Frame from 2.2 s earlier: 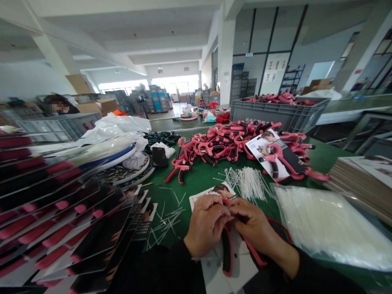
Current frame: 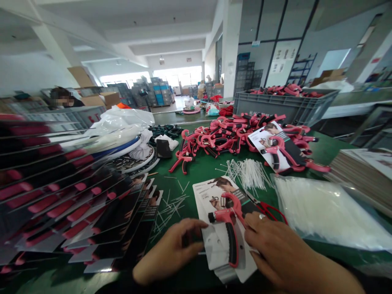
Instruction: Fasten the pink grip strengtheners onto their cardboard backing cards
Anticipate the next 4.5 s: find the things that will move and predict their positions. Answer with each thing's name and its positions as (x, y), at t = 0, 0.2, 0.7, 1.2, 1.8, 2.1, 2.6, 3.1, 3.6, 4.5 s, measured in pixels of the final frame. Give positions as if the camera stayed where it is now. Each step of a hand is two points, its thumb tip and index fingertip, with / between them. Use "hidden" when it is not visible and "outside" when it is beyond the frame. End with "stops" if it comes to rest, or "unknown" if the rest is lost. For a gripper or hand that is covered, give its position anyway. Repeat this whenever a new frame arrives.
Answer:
pink and black grip strengthener: (236, 220) (236, 220) (233, 220) (233, 219) (233, 219) (233, 219) (234, 220) (238, 222) (236, 221) (237, 210)
printed cardboard backing card: (228, 226) (227, 226) (227, 226) (227, 225) (227, 224) (227, 225) (228, 225) (231, 227) (230, 226) (233, 220)
white zip tie: (204, 253) (213, 249) (236, 239) (235, 239) (237, 240) (235, 235) (243, 239) (232, 245) (231, 247) hidden
left hand: (206, 241)/(209, 224) (214, 262)/(216, 251) (223, 241)/(230, 235) (227, 243)/(236, 239) (229, 244)/(236, 240) (238, 250)/(241, 245) (241, 250)/(246, 249) (231, 247)/(232, 249) (229, 252)/(236, 228) (230, 233)/(231, 234)
right hand: (254, 249)/(245, 243) (251, 246)/(242, 241) (239, 236)/(239, 238) (240, 236)/(238, 238) (240, 238)/(238, 241) (235, 247)/(242, 251) (249, 242)/(250, 255) (251, 251)/(246, 233) (254, 262)/(244, 261) (253, 238)/(246, 244)

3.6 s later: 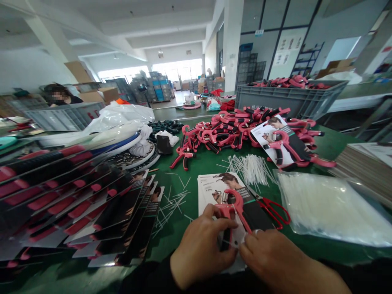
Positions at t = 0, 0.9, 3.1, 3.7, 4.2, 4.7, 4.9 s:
pink and black grip strengthener: (238, 218) (238, 208) (235, 209) (231, 208) (232, 211) stops
printed cardboard backing card: (232, 223) (234, 218) (232, 215) (229, 214) (229, 217) (229, 220) (229, 221)
red-handled scissors: (264, 203) (264, 203) (289, 233) (255, 201) (250, 203) (255, 216) (255, 226)
left hand: (230, 249)/(238, 225) (231, 231)/(232, 231) (233, 217)/(231, 219) (223, 218)/(226, 222) (225, 218)/(227, 225) (222, 215)/(225, 223) (194, 200)/(197, 206)
right hand: (255, 259)/(245, 258) (255, 235)/(248, 241) (293, 255)/(272, 228) (265, 211)/(247, 206) (253, 217)/(242, 213) (262, 217)/(254, 222) (265, 234)/(251, 223)

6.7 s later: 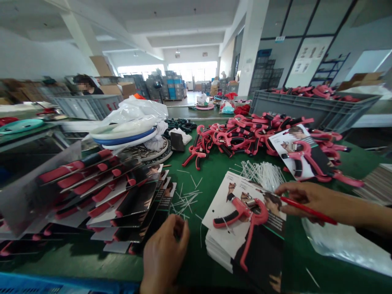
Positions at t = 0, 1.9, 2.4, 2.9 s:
white zip tie: hidden hidden (277, 160) (296, 203)
right hand: (278, 206)/(273, 201) (278, 175)/(280, 173) (274, 163)/(276, 164) (294, 189)/(294, 197)

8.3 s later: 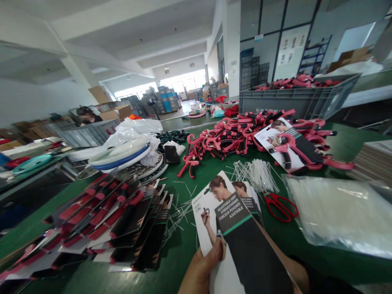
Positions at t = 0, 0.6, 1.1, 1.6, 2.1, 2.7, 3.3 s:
printed cardboard backing card: (233, 241) (228, 235) (222, 226) (221, 217) (226, 224) (227, 231) (220, 231)
white zip tie: hidden (230, 229) (233, 248) hidden hidden (229, 227) (227, 226)
white zip tie: hidden hidden hidden hidden hidden (256, 183) (240, 218)
left hand: (215, 237)/(217, 223) (222, 236)/(212, 212) (215, 218)/(213, 224) (217, 206)/(213, 197) (213, 226)/(205, 205) (214, 237)/(208, 220) (213, 237)/(203, 222)

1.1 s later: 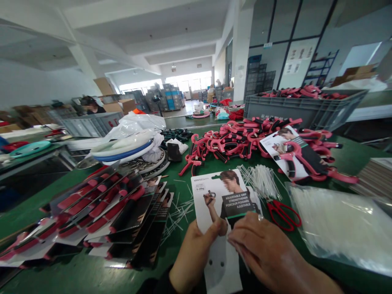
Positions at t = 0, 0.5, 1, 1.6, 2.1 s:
printed cardboard backing card: (228, 230) (224, 220) (229, 228) (230, 236) (223, 235)
white zip tie: (240, 254) hidden hidden (233, 231) (231, 231)
white zip tie: hidden hidden hidden (263, 189) (246, 224)
left hand: (221, 221)/(218, 227) (222, 208)/(216, 199) (216, 229)/(207, 206) (218, 240)/(210, 222) (218, 240)/(205, 224)
right hand: (239, 237)/(227, 242) (259, 182)/(261, 182) (255, 176)/(257, 174) (261, 197)/(263, 198) (242, 216)/(246, 222)

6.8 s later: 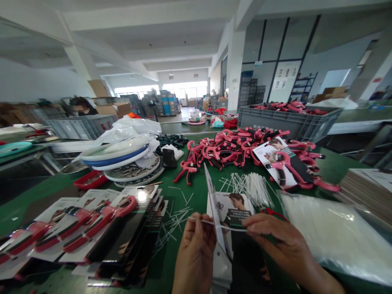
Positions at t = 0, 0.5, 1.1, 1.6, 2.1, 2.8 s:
printed cardboard backing card: (215, 214) (220, 211) (215, 218) (224, 224) (235, 216) (222, 225)
white zip tie: (224, 226) (210, 217) (230, 234) (237, 239) (244, 245) (232, 229)
left hand: (203, 217)/(200, 215) (211, 216)/(215, 213) (197, 215)/(201, 214) (211, 234)/(211, 243) (243, 235)/(245, 240) (229, 237)/(216, 225)
right hand: (254, 233)/(251, 235) (250, 237)/(239, 239) (233, 261)/(233, 227) (244, 249)/(235, 238) (254, 236)/(249, 227) (248, 266)/(236, 239)

